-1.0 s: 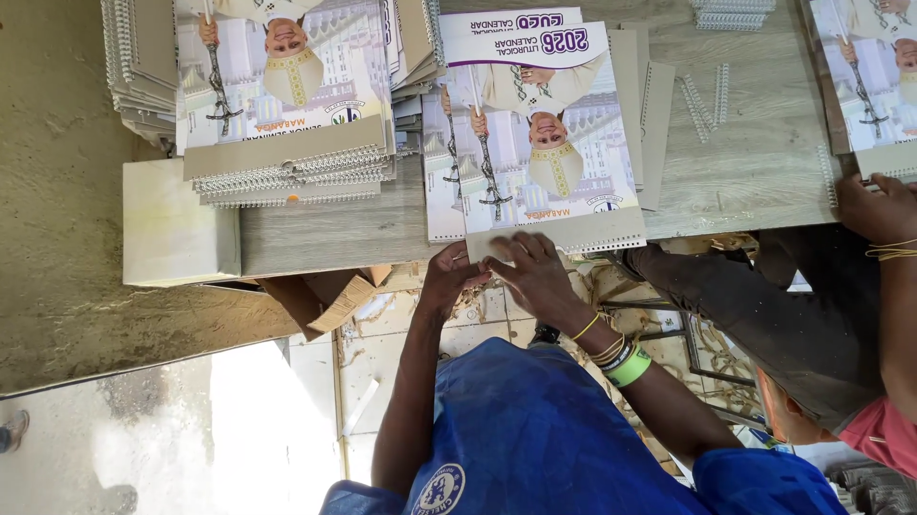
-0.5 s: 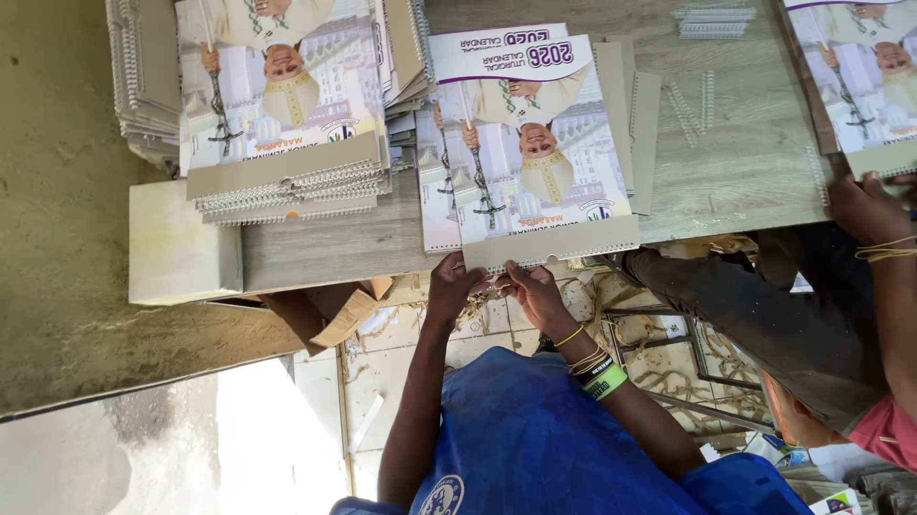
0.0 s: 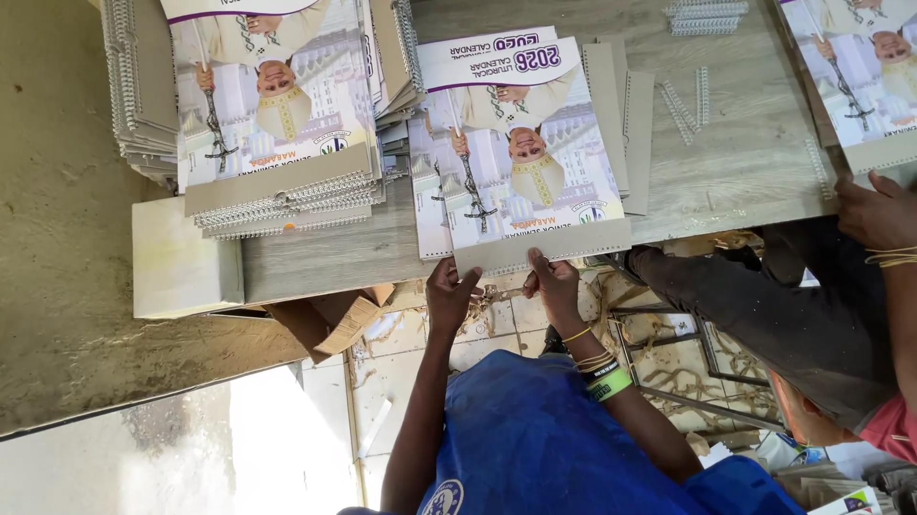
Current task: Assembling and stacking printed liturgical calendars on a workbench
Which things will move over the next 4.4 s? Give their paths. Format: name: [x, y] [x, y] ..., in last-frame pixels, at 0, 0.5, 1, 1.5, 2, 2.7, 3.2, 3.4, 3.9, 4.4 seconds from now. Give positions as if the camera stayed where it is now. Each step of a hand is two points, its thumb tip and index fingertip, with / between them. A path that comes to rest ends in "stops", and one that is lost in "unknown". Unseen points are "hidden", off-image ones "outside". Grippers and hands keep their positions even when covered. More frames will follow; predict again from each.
2026 liturgical calendar with grey cardboard strip: [527, 157] [522, 157] [522, 152] [511, 157] [503, 157] [510, 157] [506, 155] [506, 155] [501, 161] [500, 161]
short white wire binding coil: [675, 112] [675, 112] [675, 112] [664, 107] [624, 172] [567, 261] [569, 258] [567, 259] stops
left hand: [477, 269]/[469, 264] [478, 274]/[473, 277] [491, 271]/[495, 276] [499, 268]/[508, 277] [488, 268]/[496, 275] [522, 257]/[529, 266] [536, 262]/[530, 275] stops
right hand: [533, 252]/[533, 275] [526, 256]/[530, 271] [527, 247]/[526, 279] [656, 126]/[671, 117] [647, 176]/[633, 165] [551, 262]/[550, 260] [532, 269]/[550, 288] [544, 266]/[542, 281] [559, 253]/[557, 263] [581, 242]/[571, 257]

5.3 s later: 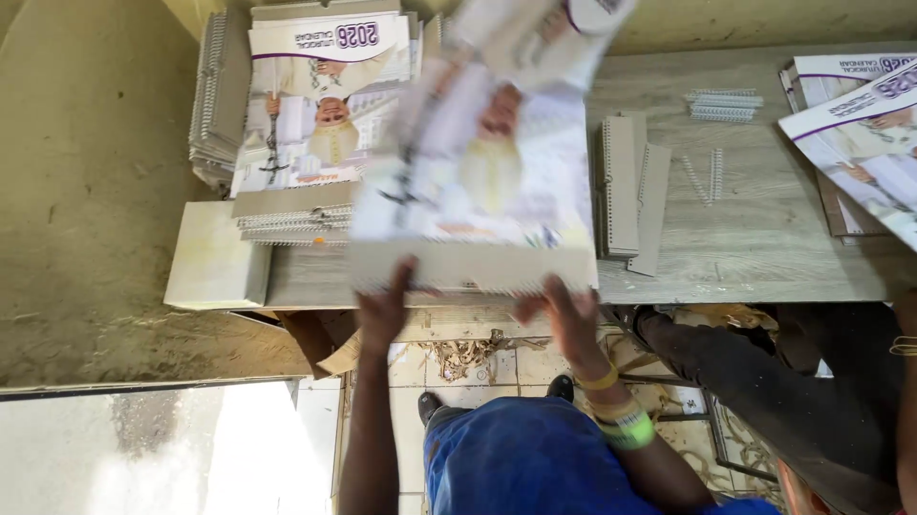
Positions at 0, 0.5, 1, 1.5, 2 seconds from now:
2026 liturgical calendar with grey cardboard strip: [484, 150] [326, 104] stops
left hand: [407, 276]/[410, 255] [272, 180]/[271, 199] [433, 264]/[430, 264] [553, 283]/[559, 254] [567, 282]/[563, 268]
right hand: [552, 277]/[530, 303] [371, 179]/[373, 197] [475, 290]/[465, 298] [641, 256]/[645, 245] [660, 250]/[658, 247]

